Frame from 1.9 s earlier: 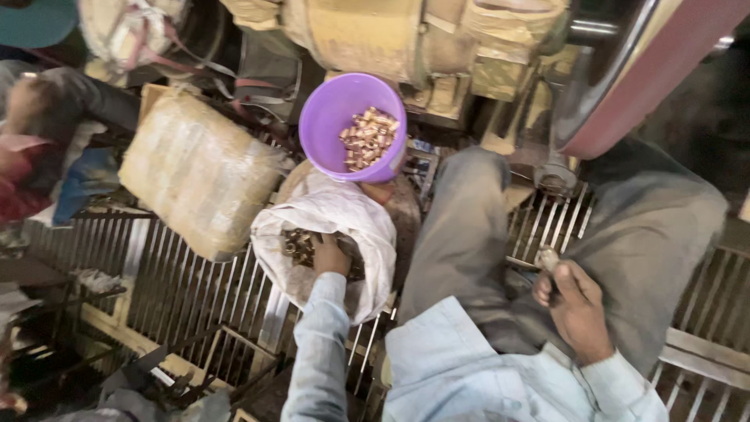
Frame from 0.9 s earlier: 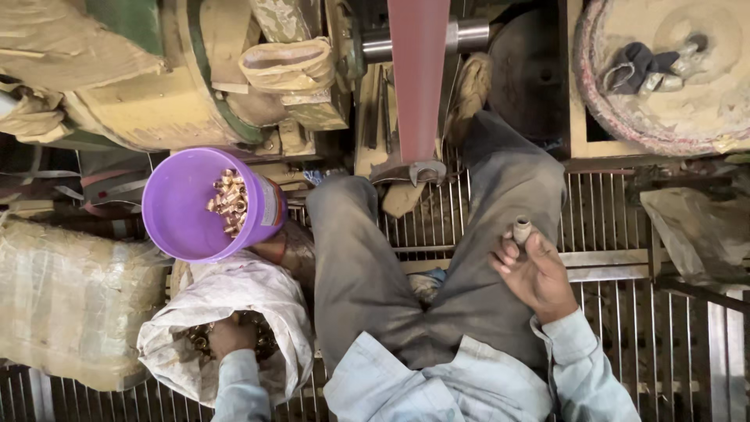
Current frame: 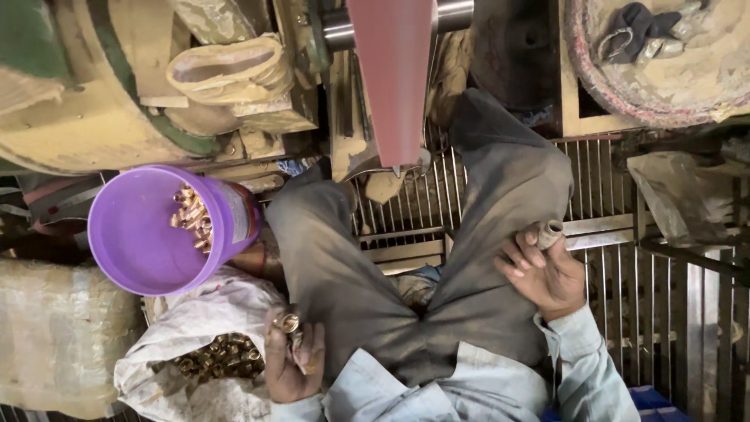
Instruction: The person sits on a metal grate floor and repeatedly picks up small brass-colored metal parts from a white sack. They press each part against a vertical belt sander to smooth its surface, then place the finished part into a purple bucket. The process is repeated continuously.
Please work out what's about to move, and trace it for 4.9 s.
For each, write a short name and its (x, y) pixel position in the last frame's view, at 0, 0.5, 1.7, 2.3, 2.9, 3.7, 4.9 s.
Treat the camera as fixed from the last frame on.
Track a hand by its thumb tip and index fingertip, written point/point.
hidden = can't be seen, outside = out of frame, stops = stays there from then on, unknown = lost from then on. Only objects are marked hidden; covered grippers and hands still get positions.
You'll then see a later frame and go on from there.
tape-wrapped cylindrical holder: (548, 234) (553, 223) (494, 271) (429, 318) (413, 245) (428, 278) (425, 253)
small brass fitting: (288, 321) (300, 294) (347, 302) (403, 310) (394, 243) (409, 278) (406, 250)
left hand: (273, 333)/(281, 309) (281, 304)/(294, 284) (338, 312)/(342, 292) (406, 316)/(409, 293) (396, 252)/(399, 238) (395, 266)/(404, 260) (376, 239)/(383, 229)
right hand: (566, 235)/(533, 241) (567, 225)/(538, 232) (492, 282)/(483, 260) (434, 328)/(434, 308) (413, 252)/(415, 245) (431, 288)/(431, 271) (427, 249)/(424, 253)

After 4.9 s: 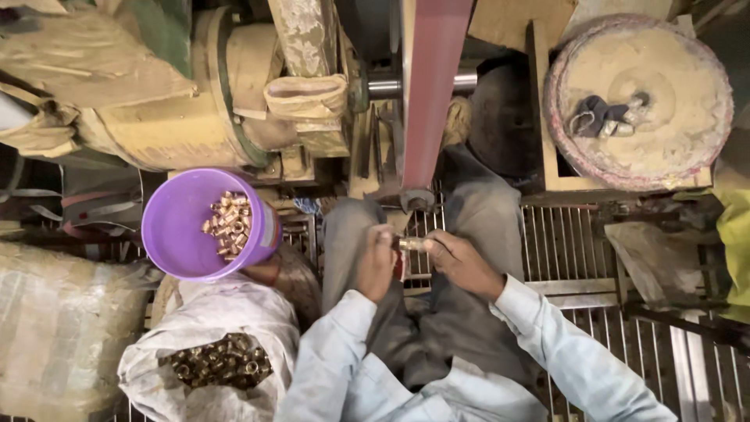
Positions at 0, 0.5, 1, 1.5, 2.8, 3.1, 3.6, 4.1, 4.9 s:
tape-wrapped cylindrical holder: (425, 245) (443, 265) (434, 238) (436, 195) (436, 190) (430, 206) (437, 193) (432, 186) (439, 182)
small brass fitting: (409, 244) (423, 265) (416, 239) (419, 194) (419, 190) (414, 203) (419, 193) (418, 186) (421, 183)
left hand: (383, 232)/(389, 228) (401, 273)/(403, 253) (419, 248)/(420, 235) (426, 203)/(432, 195) (424, 195)/(432, 195) (423, 214)/(423, 202) (424, 201)/(429, 195) (423, 191)/(433, 191) (427, 192)/(435, 191)
right hand: (427, 239)/(425, 247) (446, 273)/(446, 250) (440, 245)/(436, 227) (441, 200)/(437, 186) (437, 191)/(435, 185) (442, 199)/(445, 218) (440, 196)/(438, 189) (438, 186)/(438, 190) (442, 190)/(438, 180)

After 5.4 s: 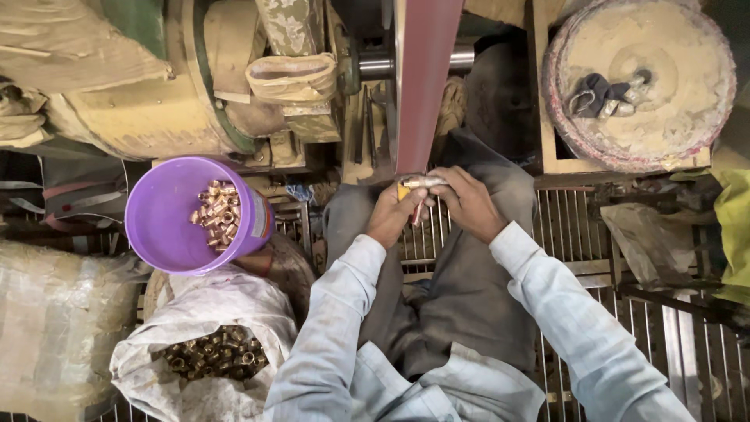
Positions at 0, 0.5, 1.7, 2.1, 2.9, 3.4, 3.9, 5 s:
tape-wrapped cylindrical holder: (434, 182) (430, 179) (428, 182) (431, 197) (425, 175) (425, 177) (424, 179) (424, 282)
small brass fitting: (414, 183) (412, 181) (411, 181) (414, 197) (408, 177) (409, 178) (409, 180) (400, 278)
left hand: (420, 190)/(428, 185) (418, 187)/(426, 186) (421, 185)/(430, 182) (424, 202)/(427, 190) (418, 184)/(427, 179) (419, 182)/(427, 179) (418, 183)/(425, 183) (399, 293)/(401, 257)
right hand: (436, 187)/(432, 173) (431, 182)/(429, 175) (431, 166)/(428, 187) (436, 182)/(439, 201) (438, 181)/(429, 171) (438, 179)/(431, 174) (426, 172)/(431, 181) (433, 287)/(437, 281)

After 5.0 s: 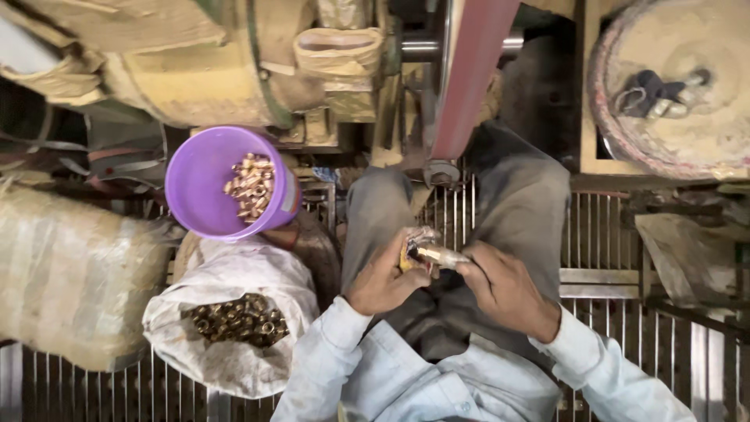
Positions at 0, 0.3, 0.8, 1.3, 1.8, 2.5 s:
tape-wrapped cylindrical holder: (452, 259) (415, 288) (372, 291) (399, 238) (405, 278) (381, 305)
small brass fitting: (429, 253) (389, 286) (348, 281) hidden hidden hidden
left hand: (427, 267)/(432, 233) (375, 283)/(394, 255) (351, 282)/(347, 275) (213, 238)/(226, 242) (135, 225)/(135, 219) (265, 296)/(250, 291)
right hand: (462, 265)/(466, 260) (420, 300)/(426, 283) (375, 290)/(376, 308) (398, 252)/(396, 237) (408, 286)/(408, 270) (384, 315)/(382, 296)

